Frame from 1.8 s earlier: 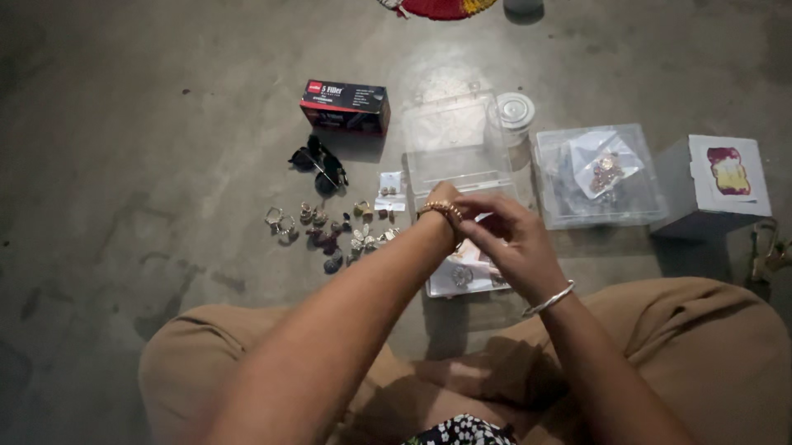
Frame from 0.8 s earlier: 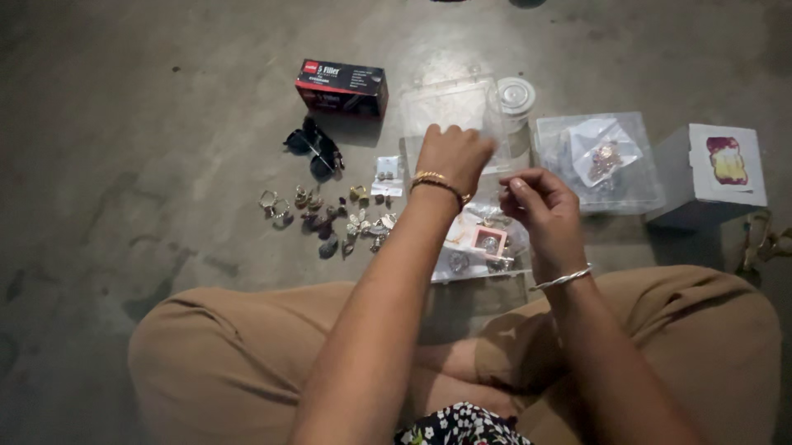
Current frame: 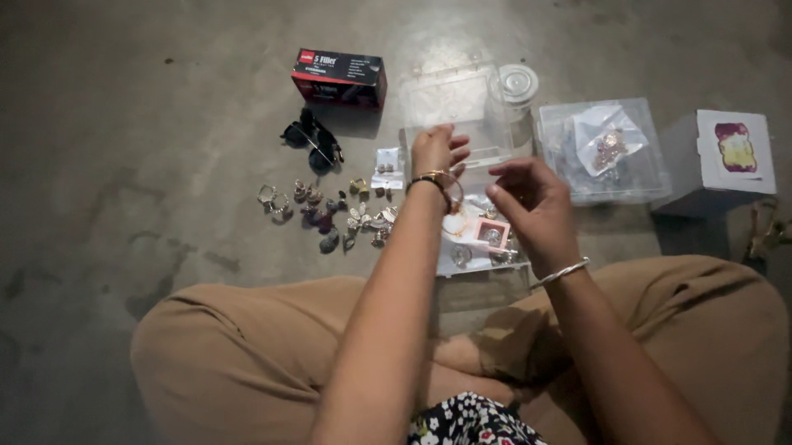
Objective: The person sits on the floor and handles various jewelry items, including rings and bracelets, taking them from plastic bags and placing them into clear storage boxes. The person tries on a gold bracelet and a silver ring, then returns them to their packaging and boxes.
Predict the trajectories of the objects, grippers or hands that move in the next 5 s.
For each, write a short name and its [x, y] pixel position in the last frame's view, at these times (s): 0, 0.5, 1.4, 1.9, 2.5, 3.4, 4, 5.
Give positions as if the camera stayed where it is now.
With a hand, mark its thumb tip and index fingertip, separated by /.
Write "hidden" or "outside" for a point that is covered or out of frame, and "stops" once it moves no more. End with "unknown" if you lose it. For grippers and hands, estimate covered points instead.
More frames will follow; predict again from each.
gold bracelet: [442, 185] [430, 207] [427, 192] [423, 208] [446, 201] hidden hidden [341, 218]
left hand: [448, 125]/[452, 127] [454, 153]/[468, 158] [424, 130]/[430, 123] [443, 129]/[451, 124] [479, 148]/[482, 144] [428, 221]/[433, 207] [394, 214]/[395, 196] [384, 202]/[389, 193]
right hand: [489, 189]/[494, 173] [444, 243]/[427, 193] [428, 234]/[431, 232] [446, 206]/[409, 219] [480, 195]/[425, 202] [399, 271]/[361, 230] [375, 277]/[327, 241] [283, 344]/[234, 318]

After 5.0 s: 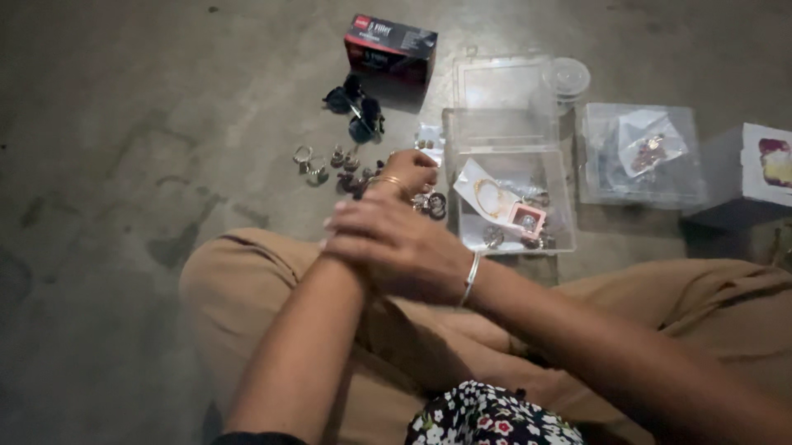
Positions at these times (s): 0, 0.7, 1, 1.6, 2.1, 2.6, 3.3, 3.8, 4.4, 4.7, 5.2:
gold bracelet: [389, 183] hidden hidden hidden hidden hidden hidden hidden hidden [449, 162] [397, 141]
left hand: [436, 172]/[438, 165] [424, 186]/[437, 157] [435, 193]/[442, 163] unknown
right hand: [360, 281]/[332, 241] [385, 224]/[359, 184] [387, 217]/[370, 177] [406, 220]/[398, 179] [419, 223]/[409, 180] [427, 219]/[417, 181] [428, 222]/[424, 188] [433, 222]/[431, 180] [432, 206]/[439, 164] [435, 194]/[463, 143] [396, 134]/[379, 146]

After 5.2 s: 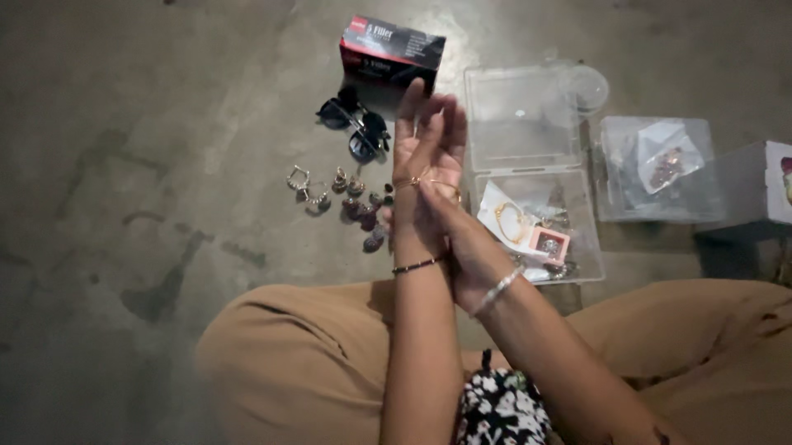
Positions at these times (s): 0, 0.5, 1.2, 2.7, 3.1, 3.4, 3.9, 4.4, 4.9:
gold bracelet: [428, 187] [444, 184] [427, 190] hidden hidden hidden hidden hidden [516, 261]
left hand: [441, 119]/[424, 81] [473, 127]/[465, 89] [466, 148]/[460, 109] [451, 251]/[463, 237] [443, 262]/[454, 247] [432, 269]/[443, 255] [438, 268]/[452, 255] [445, 286]/[464, 266] [482, 290]/[485, 275]
right hand: [430, 182]/[402, 190] [447, 177]/[420, 185] [447, 192]/[440, 174] [454, 298]/[435, 257] [458, 307]/[429, 262] [454, 314]/[426, 267] [459, 316]/[462, 248] [467, 298]/[478, 250] [490, 300]/[503, 244]

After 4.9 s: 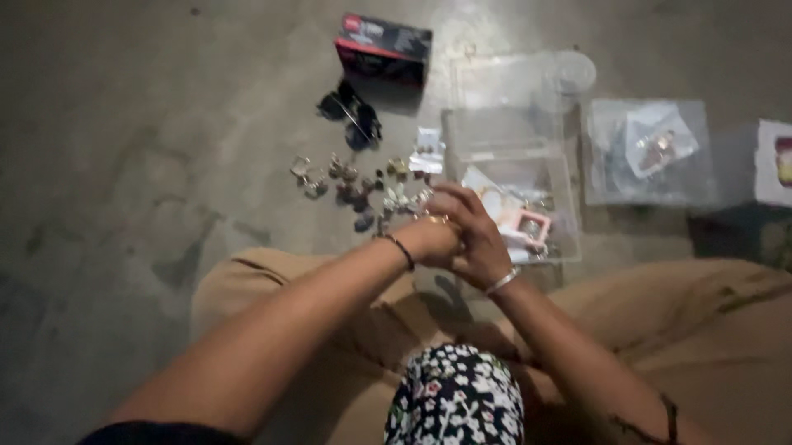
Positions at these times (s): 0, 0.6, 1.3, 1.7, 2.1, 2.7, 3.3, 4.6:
gold bracelet: [438, 221] [461, 197] [495, 161] [493, 166] [514, 154] [527, 164] hidden [506, 202]
left hand: [450, 262]/[457, 249] [440, 292]/[461, 286] [485, 205]/[505, 197] [499, 213]/[516, 206] [513, 199]/[523, 195] [524, 201]/[526, 202] [506, 216]/[505, 219] [503, 205]/[499, 195]
right hand: [418, 258]/[423, 205] [433, 304]/[406, 231] [478, 226]/[441, 149] [519, 186]/[463, 151] [524, 183]/[483, 136] [535, 173]/[502, 143] [507, 240]/[475, 164] [518, 201]/[505, 177]

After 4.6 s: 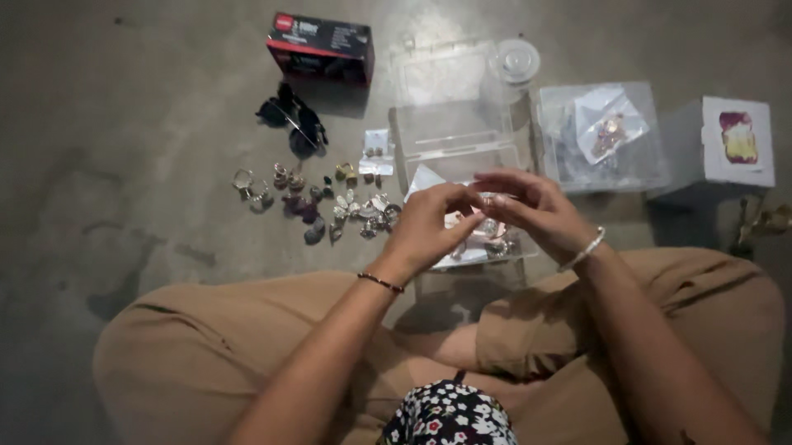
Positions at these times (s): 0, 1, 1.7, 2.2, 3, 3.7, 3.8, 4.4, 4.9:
gold bracelet: [485, 210] [504, 185] [520, 163] [507, 176] [472, 192] [437, 207] [441, 205] [447, 202] [453, 200]
plastic bag with white card and gold bangle: [428, 184] [438, 189] [437, 173] [455, 183] [443, 189] [430, 196] [433, 197] [452, 203] [444, 197]
left hand: [482, 215]/[478, 204] [459, 224]/[463, 221] [449, 173]/[456, 164] [457, 189]/[458, 178] [430, 179]/[439, 179] [413, 175]/[417, 174] [421, 174]/[423, 178] [455, 188]/[450, 194] [407, 161]/[421, 173]
right hand: [497, 209]/[482, 182] [526, 187]/[525, 179] [564, 168]/[558, 158] [545, 180]/[536, 168] [498, 199]/[500, 185] [443, 242]/[454, 235] [444, 237]/[458, 228] [456, 219]/[469, 212] [505, 186]/[500, 176]

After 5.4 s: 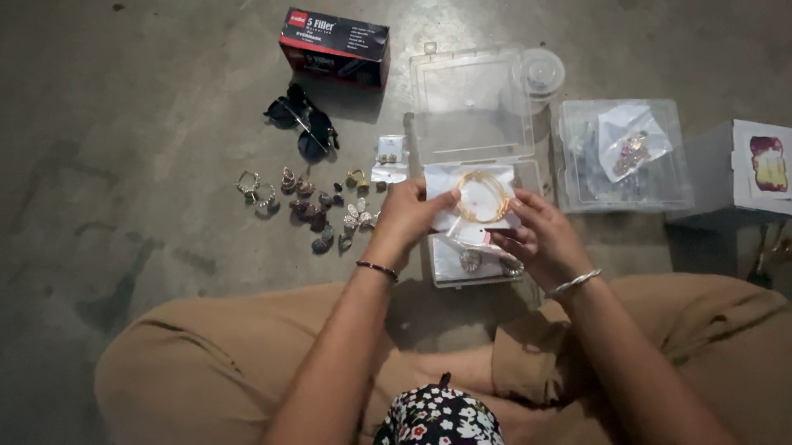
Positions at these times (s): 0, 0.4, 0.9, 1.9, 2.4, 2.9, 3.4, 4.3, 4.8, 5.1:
gold bracelet: [480, 198] [449, 193] [360, 112] [346, 129] [335, 124] stops
plastic bag with white card and gold bangle: [471, 199] [440, 191] [356, 106] [346, 129] [335, 122] stops
dark sunglasses: [302, 124] [302, 124] [302, 124] [296, 113] [287, 105] [295, 109] stops
plastic bag with white card: [465, 262] [465, 262] [465, 262] [465, 262] [465, 262] [465, 262] [480, 255] [492, 222] [479, 217] [471, 231]
small shiny ring: [470, 260] [470, 260] [470, 260] [470, 260] [470, 260] [470, 260] [480, 250] [498, 231] [524, 211] [544, 172]
left hand: [458, 194]/[455, 195] [418, 175]/[406, 168] [326, 107]/[342, 114] [312, 100]/[319, 108] [323, 95]/[318, 109] [451, 224]/[446, 213] [466, 242]/[471, 236] [482, 226]/[483, 195] [469, 213]/[470, 181] [462, 228]/[467, 189]
right hand: [518, 206]/[507, 199] [485, 208]/[476, 195] [391, 124]/[406, 109] [356, 134]/[367, 112] [423, 126]/[421, 120] [521, 218]/[518, 202] [508, 218]/[508, 207] [540, 209]/[518, 225] [554, 192]/[538, 209] [564, 182]/[558, 178]

